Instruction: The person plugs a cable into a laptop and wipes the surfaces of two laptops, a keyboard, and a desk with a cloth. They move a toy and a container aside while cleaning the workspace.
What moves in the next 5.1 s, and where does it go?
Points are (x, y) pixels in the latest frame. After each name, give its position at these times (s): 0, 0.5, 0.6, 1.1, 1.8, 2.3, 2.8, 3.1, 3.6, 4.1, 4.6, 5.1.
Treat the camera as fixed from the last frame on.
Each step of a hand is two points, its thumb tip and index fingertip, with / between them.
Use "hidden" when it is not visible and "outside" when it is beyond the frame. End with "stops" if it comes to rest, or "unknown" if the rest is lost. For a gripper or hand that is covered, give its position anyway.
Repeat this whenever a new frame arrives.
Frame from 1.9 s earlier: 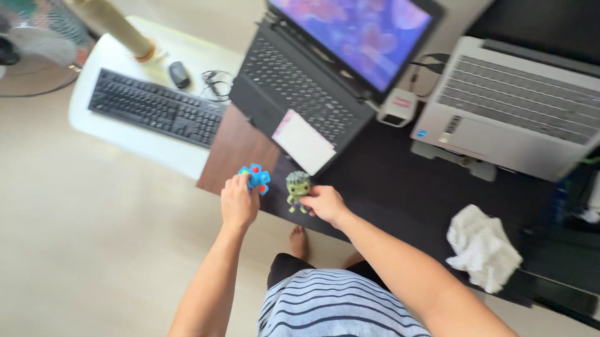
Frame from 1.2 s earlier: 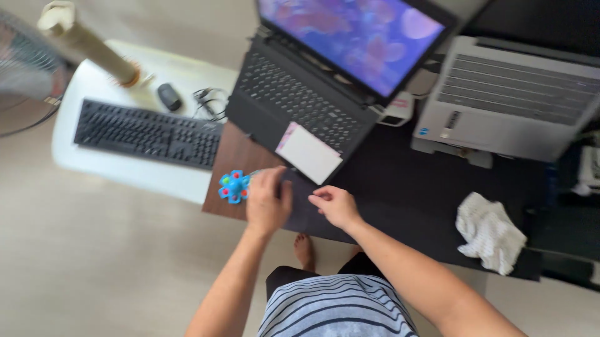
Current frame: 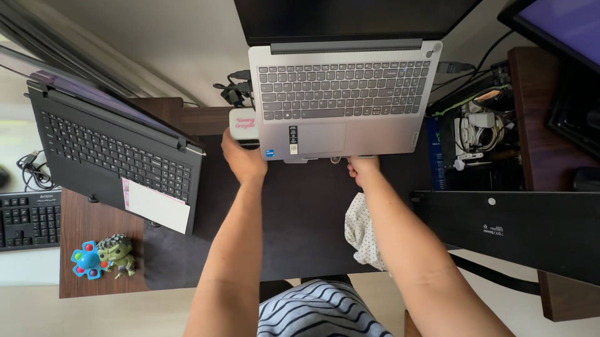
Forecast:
small white box with pink lettering: (245, 126) (238, 208) (220, 226) (60, 283) (48, 241) (66, 232) (49, 236) stops
mini toy skateboard: hidden (296, 208) (268, 230) (156, 275) (137, 270) stops
white dotted cloth: (362, 232) (362, 232) (362, 232) (362, 232) (362, 232) (362, 232) (369, 234) (318, 247) (411, 97) (394, 77) (403, 71) (402, 81)
left hand: (268, 137)/(230, 126) (253, 225)/(213, 209) (235, 247)/(193, 230) (81, 300)/(14, 305) (65, 262)/(11, 259) (79, 250)/outside (259, 252)/(250, 228) (317, 239)/(323, 226) (241, 70)/(227, 46) (212, 31)/(237, 25) (209, 30)/(236, 28) (209, 31)/(236, 30)
right hand: (351, 149)/(351, 152) (301, 204)/(305, 208) (275, 224)/(277, 228) (160, 267)/(168, 270) (168, 274)/(179, 262) (292, 253)/(301, 240) (348, 259)/(360, 237) (318, 268)/(330, 236) (388, 92)/(434, 76) (356, 74)/(411, 42) (374, 66)/(432, 47) (372, 87)/(420, 60)

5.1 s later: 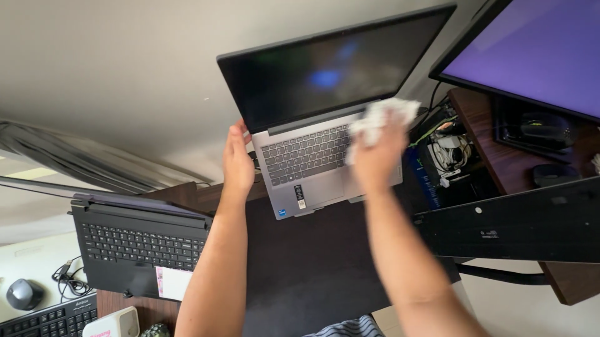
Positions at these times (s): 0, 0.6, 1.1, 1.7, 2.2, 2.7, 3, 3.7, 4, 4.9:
white dotted cloth: (381, 122) (304, 134) (323, 145) (286, 183) (293, 196) (317, 188) (385, 160) (336, 120) (359, 120) (293, 116)
left hand: (232, 128)/(246, 118) (237, 130)/(248, 123) (247, 139)/(251, 133) (259, 176)/(252, 165) (259, 178)/(256, 167) (259, 165)/(245, 149) (249, 125)/(230, 107) (236, 111)/(237, 94) (238, 111)/(239, 95) (230, 118)/(246, 103)
right hand: (359, 132)/(389, 106) (295, 164)/(305, 137) (305, 174)/(317, 148) (295, 216)/(282, 193) (296, 222)/(290, 202) (310, 212)/(309, 192) (371, 166)/(385, 149) (314, 139)/(329, 111) (343, 129)/(361, 107) (279, 143)/(291, 126)

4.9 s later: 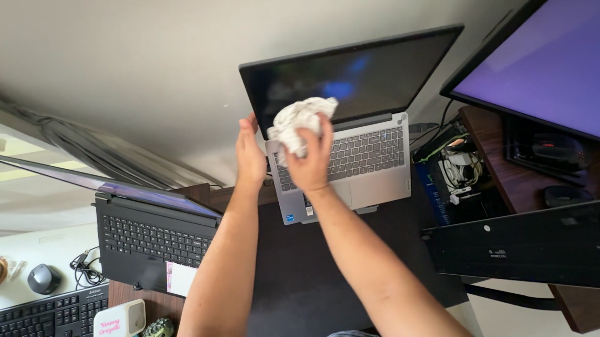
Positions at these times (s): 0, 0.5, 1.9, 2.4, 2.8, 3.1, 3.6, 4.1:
white dotted cloth: (300, 122) (281, 124) (370, 60) (261, 90) (398, 78) (328, 76) (284, 136) (287, 138)
left hand: (241, 121)/(257, 108) (233, 114)/(246, 94) (226, 114)/(248, 93) (218, 119)/(246, 93) (227, 119)/(245, 95) (215, 117)/(242, 90) (219, 111)/(245, 88) (225, 109)/(247, 88)
right hand: (286, 147)/(298, 132) (270, 151)/(275, 131) (347, 91)/(363, 48) (272, 125)/(260, 91) (369, 89)/(400, 63) (316, 102)/(326, 77) (297, 133)/(318, 126) (298, 138)/(319, 130)

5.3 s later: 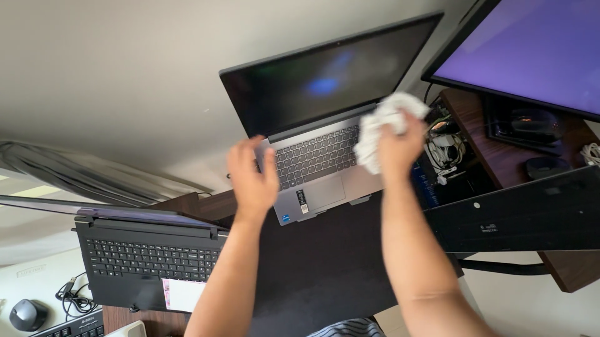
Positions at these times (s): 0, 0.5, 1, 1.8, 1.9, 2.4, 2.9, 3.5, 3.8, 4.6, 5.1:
white dotted cloth: (387, 126) (381, 151) (404, 163) (413, 170) (410, 158) (287, 162) (264, 173) (303, 170) (336, 158) (358, 180) (324, 139)
left hand: (273, 151)/(262, 137) (314, 148)/(306, 131) (321, 144)/(312, 132) (376, 130)/(369, 110) (372, 132)/(366, 112) (268, 189)/(256, 179) (260, 193)/(253, 185) (261, 189)/(258, 181) (263, 186)/(262, 178) (258, 183)/(258, 175) (249, 185)/(260, 177)
right hand: (379, 128)/(393, 110) (378, 162)/(382, 144) (401, 171)/(405, 154) (414, 179)/(418, 161) (412, 167)/(417, 149) (296, 189)/(288, 159) (287, 191)/(276, 168) (315, 192)/(311, 169) (330, 185)/(333, 167) (351, 204)/(353, 185) (324, 168)/(325, 144)

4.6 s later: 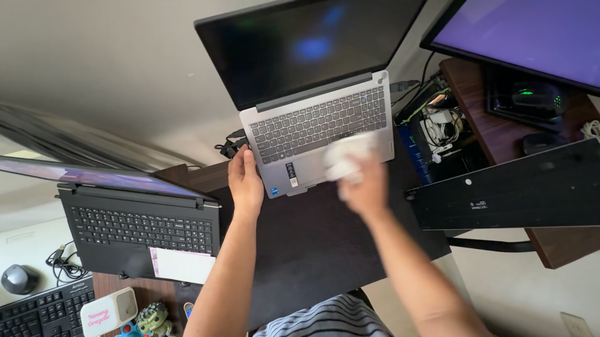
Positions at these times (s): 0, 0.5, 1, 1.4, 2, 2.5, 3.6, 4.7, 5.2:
white dotted cloth: (350, 155) (317, 110) (316, 104) (288, 178) (314, 201) hidden (357, 184) hidden hidden
left hand: (248, 153)/(249, 146) (238, 155)/(251, 149) (227, 156)/(247, 146) (229, 155)/(246, 147) (287, 253)/(278, 230) (291, 258)/(279, 231) (289, 288)/(268, 254) (285, 277)/(265, 248) (286, 276)/(266, 246)
right hand: (341, 180)/(345, 159) (316, 141)/(318, 115) (319, 138)/(319, 111) (306, 197)/(295, 177) (317, 216)/(320, 196) (322, 168)/(324, 160) (345, 209)/(344, 193) (309, 174)/(310, 161) (311, 197)/(306, 188)

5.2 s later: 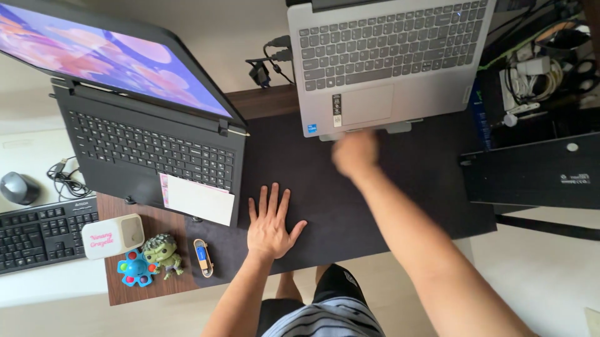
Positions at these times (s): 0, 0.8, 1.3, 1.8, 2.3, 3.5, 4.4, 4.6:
white dotted cloth: hidden (408, 135) (369, 141) (331, 146) (295, 151) (269, 112) (360, 138) (279, 185)
left hand: (304, 223)/(285, 189) (305, 226)/(282, 188) (305, 224)/(285, 190) (306, 223)/(287, 189) (304, 235)/(282, 198) (297, 254)/(274, 208) (297, 241)/(273, 200) (300, 241)/(276, 201)
right hand: (343, 142)/(338, 131) (382, 161)/(383, 140) (350, 112)/(349, 98) (343, 130)/(339, 115) (310, 178)/(294, 160) (272, 153)/(259, 134) (335, 162)/(329, 142) (315, 190)/(304, 177)

